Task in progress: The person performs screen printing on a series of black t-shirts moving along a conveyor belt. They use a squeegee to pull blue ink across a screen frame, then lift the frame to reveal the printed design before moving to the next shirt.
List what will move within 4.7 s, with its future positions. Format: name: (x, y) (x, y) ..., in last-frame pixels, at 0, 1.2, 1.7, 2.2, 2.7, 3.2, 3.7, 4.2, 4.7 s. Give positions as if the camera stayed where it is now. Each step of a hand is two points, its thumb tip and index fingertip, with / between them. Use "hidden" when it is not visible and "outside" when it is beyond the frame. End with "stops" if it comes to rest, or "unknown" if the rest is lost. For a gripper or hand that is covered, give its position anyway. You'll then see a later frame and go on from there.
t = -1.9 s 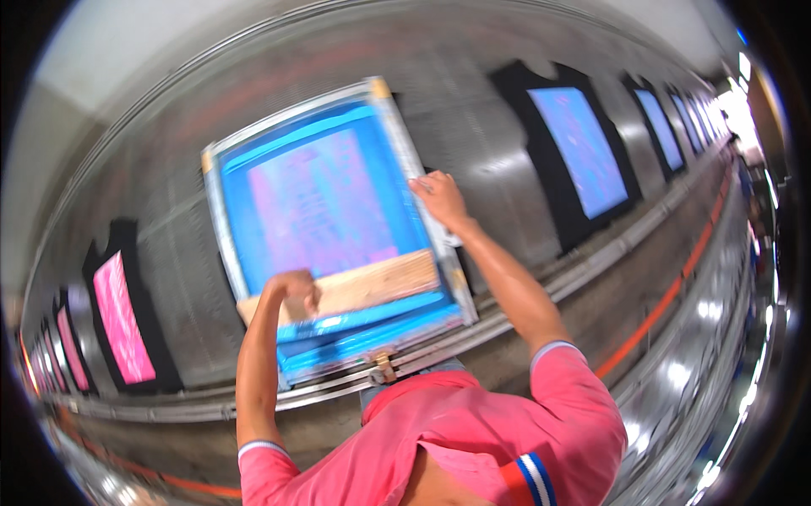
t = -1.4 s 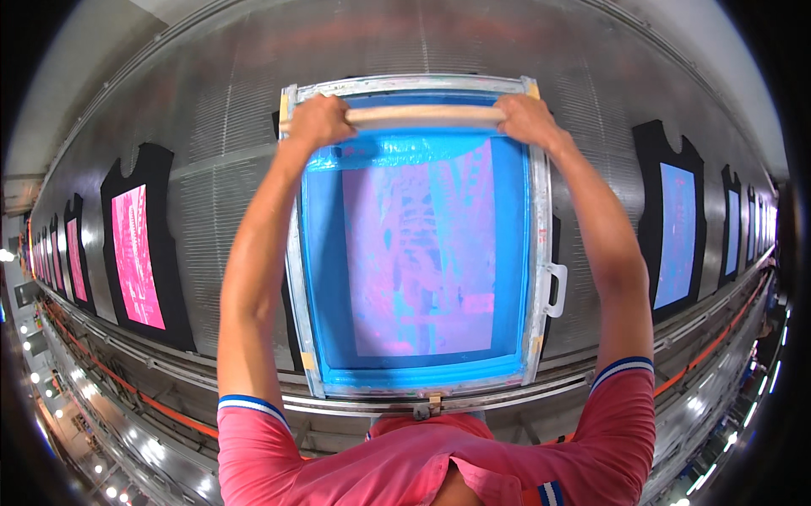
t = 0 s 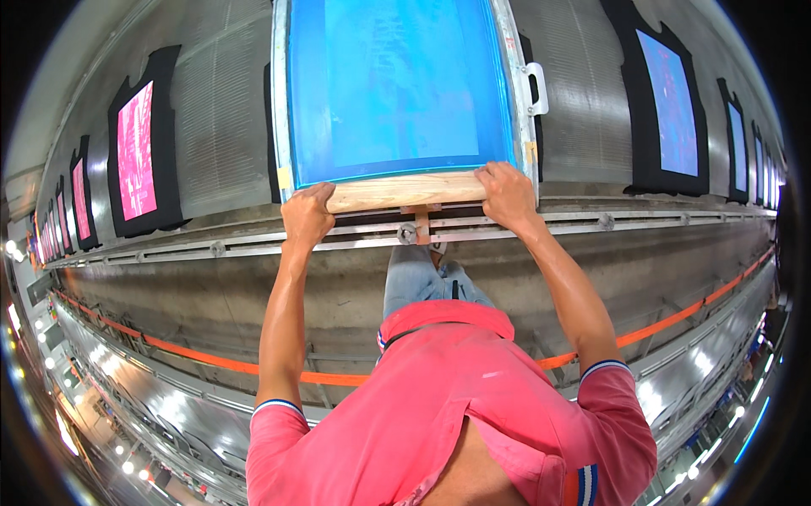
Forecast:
wooden squeegee: (408, 191) outside (393, 50) (403, 187) (403, 184) (401, 184) (402, 189) (318, 197) (213, 211)
metal screen frame with blue mesh: (403, 76) (403, 76) (403, 76) (403, 76) (403, 76) (397, 75) (396, 76) (322, 67) (211, 105)
left hand: (321, 204)/(333, 188) outside (302, 66)/(317, 53) (312, 199)/(326, 180) (334, 201)/(328, 181) (362, 188)/(369, 175) (365, 195)/(373, 180) (279, 206)/(286, 190) (191, 221)/(189, 209)
right hand: (494, 189)/(482, 177) outside (480, 54)/(465, 40) (490, 183)/(479, 170) (510, 98)/(526, 77) (527, 66)/(527, 63) (533, 69)/(531, 69) (469, 35)/(473, 35) (277, 65)/(282, 63)

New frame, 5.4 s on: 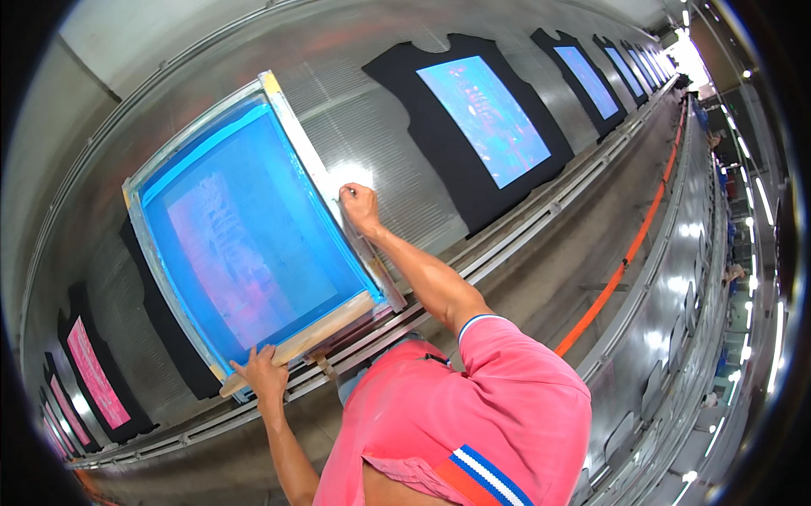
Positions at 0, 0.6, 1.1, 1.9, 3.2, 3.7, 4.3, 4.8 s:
wooden squeegee: (299, 343) (282, 355) (266, 352) (266, 343) (203, 201) (250, 311) (278, 360) (210, 227)
metal screen frame with blue mesh: (251, 234) (231, 265) (226, 253) (231, 254) (241, 266) stops
left hand: (278, 364)/(273, 348) (276, 366)/(275, 348) (247, 366)/(251, 349) (247, 360)/(251, 350) (160, 238)/(166, 223) (205, 345)/(207, 327) (233, 385)/(234, 369) (169, 264)/(175, 252)
right hand: (341, 188)/(340, 189) (328, 193)/(328, 191) (310, 205)/(307, 204) (310, 209)/(308, 209) (251, 164)/(246, 164) (300, 278)/(295, 277) (331, 331)/(325, 329) (262, 187)/(260, 190)

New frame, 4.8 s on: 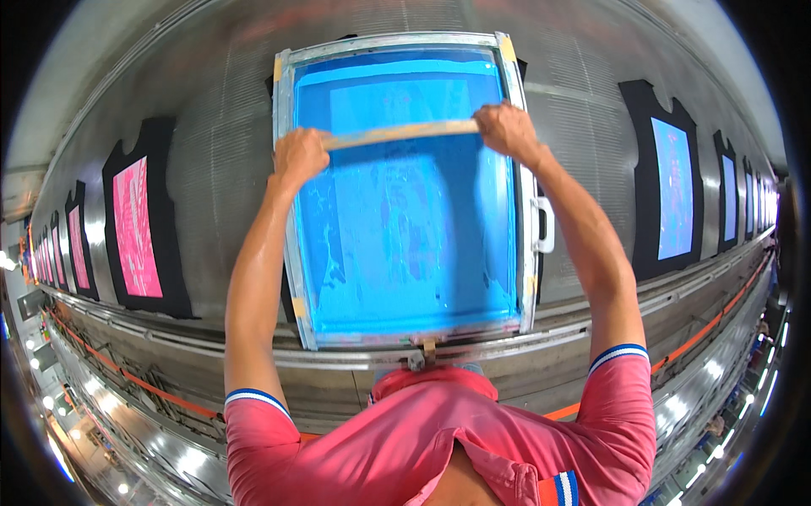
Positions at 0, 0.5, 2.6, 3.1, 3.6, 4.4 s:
wooden squeegee: (402, 133) (399, 70) (412, 315) (400, 322) (252, 314) (190, 325)
metal screen frame with blue mesh: (405, 192) (405, 192) (405, 187) (397, 191) (250, 196) (180, 203)
left hand: (317, 149)/(329, 137) (312, 86)/(327, 74) (379, 327)/(387, 305) (363, 336)/(371, 314) (219, 324)/(226, 306) (162, 333)/(166, 314)
right hand: (488, 125)/(483, 127) (478, 66)/(470, 61) (534, 173)/(537, 173) (541, 170)/(545, 170) (329, 196)/(343, 187) (196, 216)/(206, 209)

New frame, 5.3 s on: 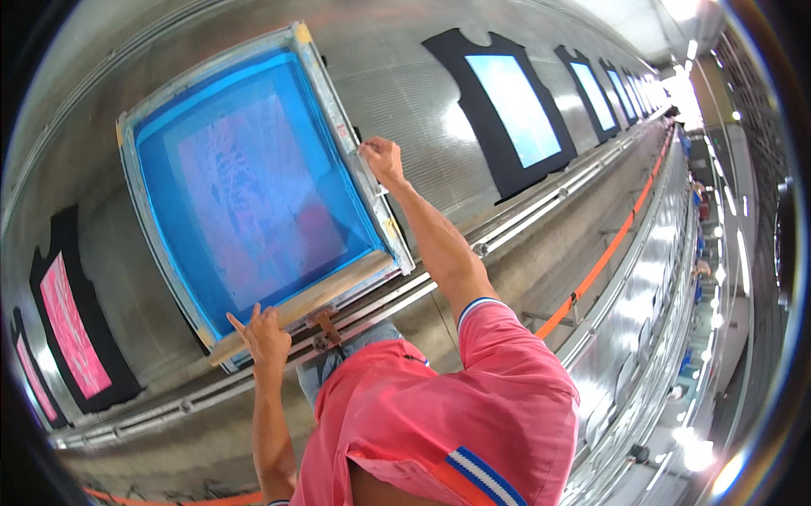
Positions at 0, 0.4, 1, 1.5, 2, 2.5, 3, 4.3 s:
wooden squeegee: (304, 305) (298, 306) (294, 293) (266, 240) (232, 99) (244, 162) (299, 293) (226, 103)
left hand: (273, 327)/(273, 308) (272, 327)/(272, 312) (268, 309)/(271, 301) (238, 257)/(240, 256) (177, 134)/(180, 123) (183, 199)/(189, 180) (239, 328)/(240, 307) (165, 138)/(173, 126)
right hand: (366, 146)/(367, 144) (362, 154)/(361, 153) (361, 154)/(356, 154) (319, 156)/(323, 154) (296, 71)/(292, 73) (310, 131)/(302, 130) (362, 260)/(355, 255) (290, 76)/(279, 74)

